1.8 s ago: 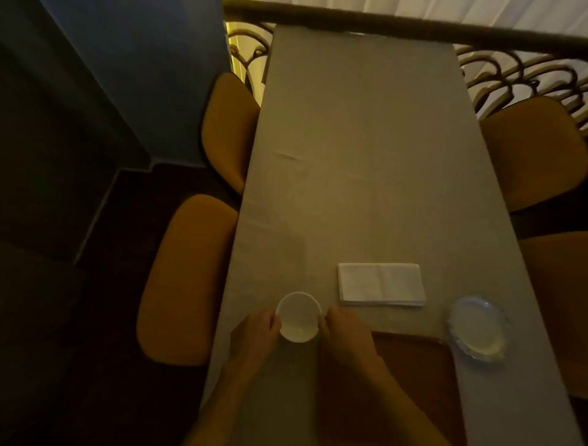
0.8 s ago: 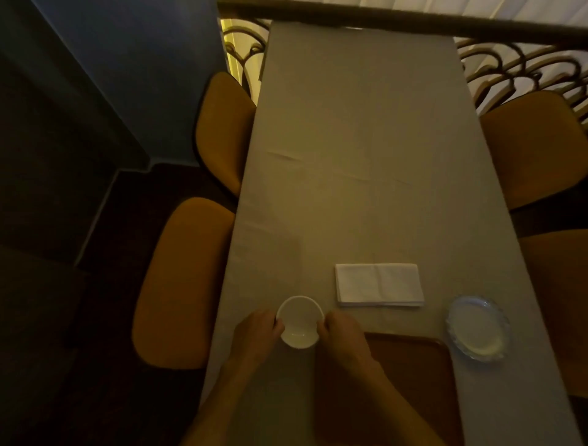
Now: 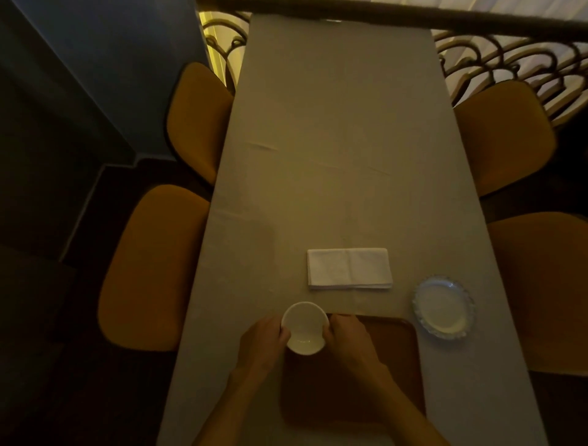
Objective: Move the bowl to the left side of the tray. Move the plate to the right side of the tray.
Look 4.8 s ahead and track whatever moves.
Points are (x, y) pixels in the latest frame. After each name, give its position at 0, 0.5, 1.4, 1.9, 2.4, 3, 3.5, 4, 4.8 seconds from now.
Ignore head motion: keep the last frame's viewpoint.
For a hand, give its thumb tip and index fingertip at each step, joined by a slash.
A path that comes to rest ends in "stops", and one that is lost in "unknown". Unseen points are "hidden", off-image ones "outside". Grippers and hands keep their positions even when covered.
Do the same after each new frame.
left hand: (285, 326)/(283, 334) (287, 327)/(286, 335) (283, 326)/(281, 341) (283, 338)/(281, 355) (304, 307)/(300, 323) (383, 305)/(377, 316) (419, 306)/(412, 309) (421, 295)/(417, 300) (419, 291)/(420, 302)
right hand: (324, 322)/(328, 338) (323, 323)/(328, 336) (326, 325)/(331, 341) (331, 317)/(335, 323) (360, 298)/(367, 311) (450, 322)/(455, 341) (499, 324)/(509, 341) (491, 310)/(492, 321) (473, 318)/(471, 323)

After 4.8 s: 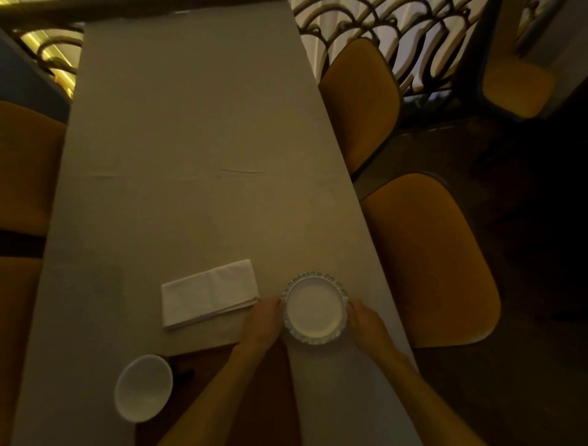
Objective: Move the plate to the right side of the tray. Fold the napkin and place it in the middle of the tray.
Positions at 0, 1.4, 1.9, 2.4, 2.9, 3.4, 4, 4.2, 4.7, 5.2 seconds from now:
white plate with blue patterned rim: (315, 308) (258, 381) (258, 377) (257, 376) (250, 381) stops
left hand: (283, 300)/(281, 313) (220, 378)/(218, 402) (221, 374)/(216, 397) (221, 374)/(215, 400) (193, 391)/(185, 418) (168, 427)/outside (141, 357)/(134, 373) (141, 336)/(137, 351) (156, 302)/(160, 303) (168, 307)/(157, 311)
right hand: (346, 312)/(346, 317) (295, 372)/(299, 388) (293, 366)/(296, 381) (292, 365)/(299, 380) (304, 363)/(312, 382) (252, 402)/(263, 423) (217, 352)/(226, 368) (222, 330)/(229, 345) (234, 292)/(241, 303) (242, 284)/(258, 286)

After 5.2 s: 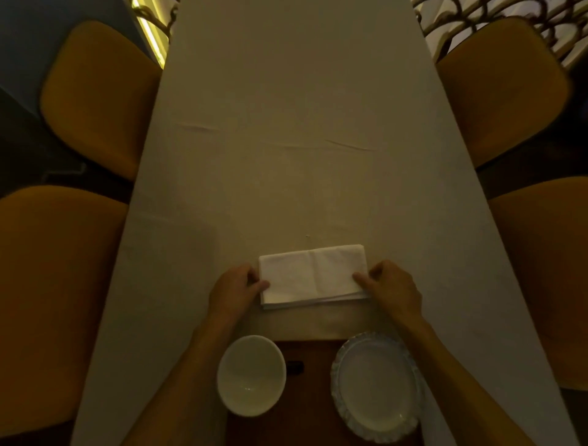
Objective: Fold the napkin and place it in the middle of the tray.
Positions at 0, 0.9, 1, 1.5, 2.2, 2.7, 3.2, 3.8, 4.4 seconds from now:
white cloth napkin: (314, 276) (315, 275) (312, 275) (279, 269) (282, 278) (284, 280) (286, 278) (288, 279) (292, 281)
left hand: (266, 283)/(255, 285) (266, 279)/(257, 285) (267, 278)/(257, 285) (260, 278)/(257, 283) (269, 275)/(264, 257) (270, 291)/(267, 255) (268, 270)/(259, 281) (271, 276)/(265, 290) (275, 279)/(266, 284)
right hand: (355, 272)/(371, 277) (351, 272)/(366, 259) (340, 269)/(349, 253) (264, 278)/(274, 263) (297, 272)/(296, 268) (298, 285)/(297, 254) (316, 275)/(321, 277) (305, 275)/(313, 287) (311, 280)/(316, 291)

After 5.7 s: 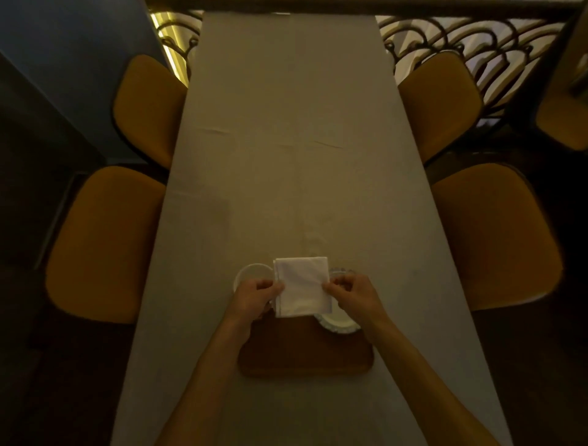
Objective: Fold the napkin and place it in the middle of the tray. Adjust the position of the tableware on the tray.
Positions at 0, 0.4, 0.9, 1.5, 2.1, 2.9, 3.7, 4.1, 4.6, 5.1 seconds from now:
white cloth napkin: (302, 286) (300, 333) (295, 347) stops
left hand: (283, 284)/(283, 292) (282, 333)/(282, 340) (279, 348)/(273, 354) (277, 350)/(271, 359) (241, 317)/(245, 326) (244, 308)/(250, 319) (236, 300)/(237, 314) (233, 288)/(231, 301) (232, 290)/(230, 301) (234, 284)/(231, 297)
right hand: (324, 283)/(326, 293) (319, 330)/(324, 340) (313, 350)/(317, 358) (316, 350)/(319, 355) (305, 284)/(303, 291) (271, 270)/(279, 273) (272, 274)/(280, 284) (274, 285)/(283, 298) stops

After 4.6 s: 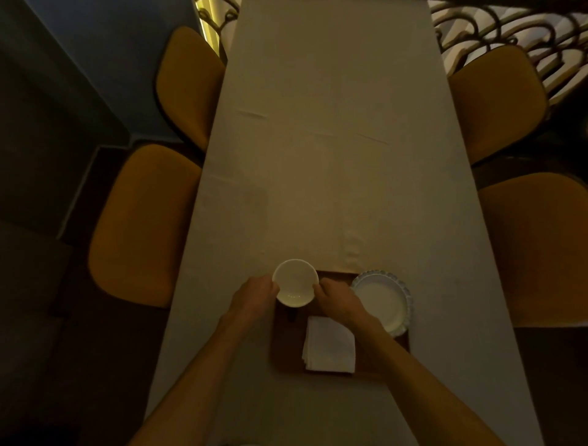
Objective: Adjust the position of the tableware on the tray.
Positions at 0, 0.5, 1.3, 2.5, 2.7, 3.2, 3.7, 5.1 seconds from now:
left hand: (271, 284)/(268, 295) (273, 278)/(269, 290) (333, 282)/(330, 296) (353, 290)/(347, 301) (357, 277)/(353, 289) (346, 291)/(347, 298) (355, 281)/(352, 290) (315, 322)/(304, 331)
right hand: (313, 283)/(321, 300) (315, 282)/(321, 296) (383, 283)/(382, 297) (411, 289)/(420, 306) (410, 305)/(421, 319) (407, 294)/(419, 310) (411, 312)/(418, 329) (366, 335)/(374, 358)

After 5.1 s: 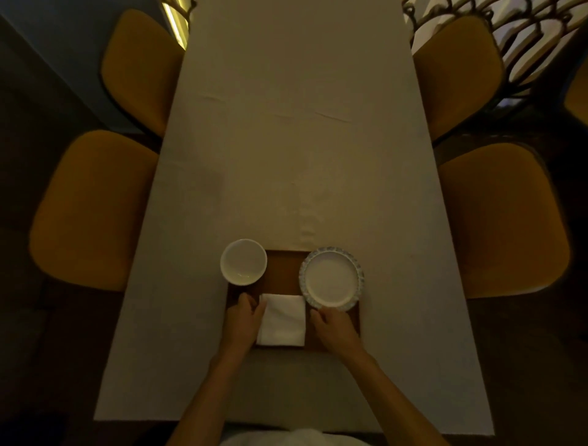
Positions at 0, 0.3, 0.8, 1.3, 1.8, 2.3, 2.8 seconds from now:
left hand: (263, 299)/(254, 308) (268, 308)/(256, 314) (266, 330)/(260, 298) (263, 341)/(259, 296) (269, 328)/(263, 290) (258, 319)/(246, 319) (261, 324)/(251, 329)
right hand: (314, 310)/(320, 331) (298, 315)/(307, 331) (284, 332)/(288, 305) (288, 339)/(296, 294) (284, 326)/(287, 295) (295, 319)/(303, 327) (300, 325)/(306, 336)

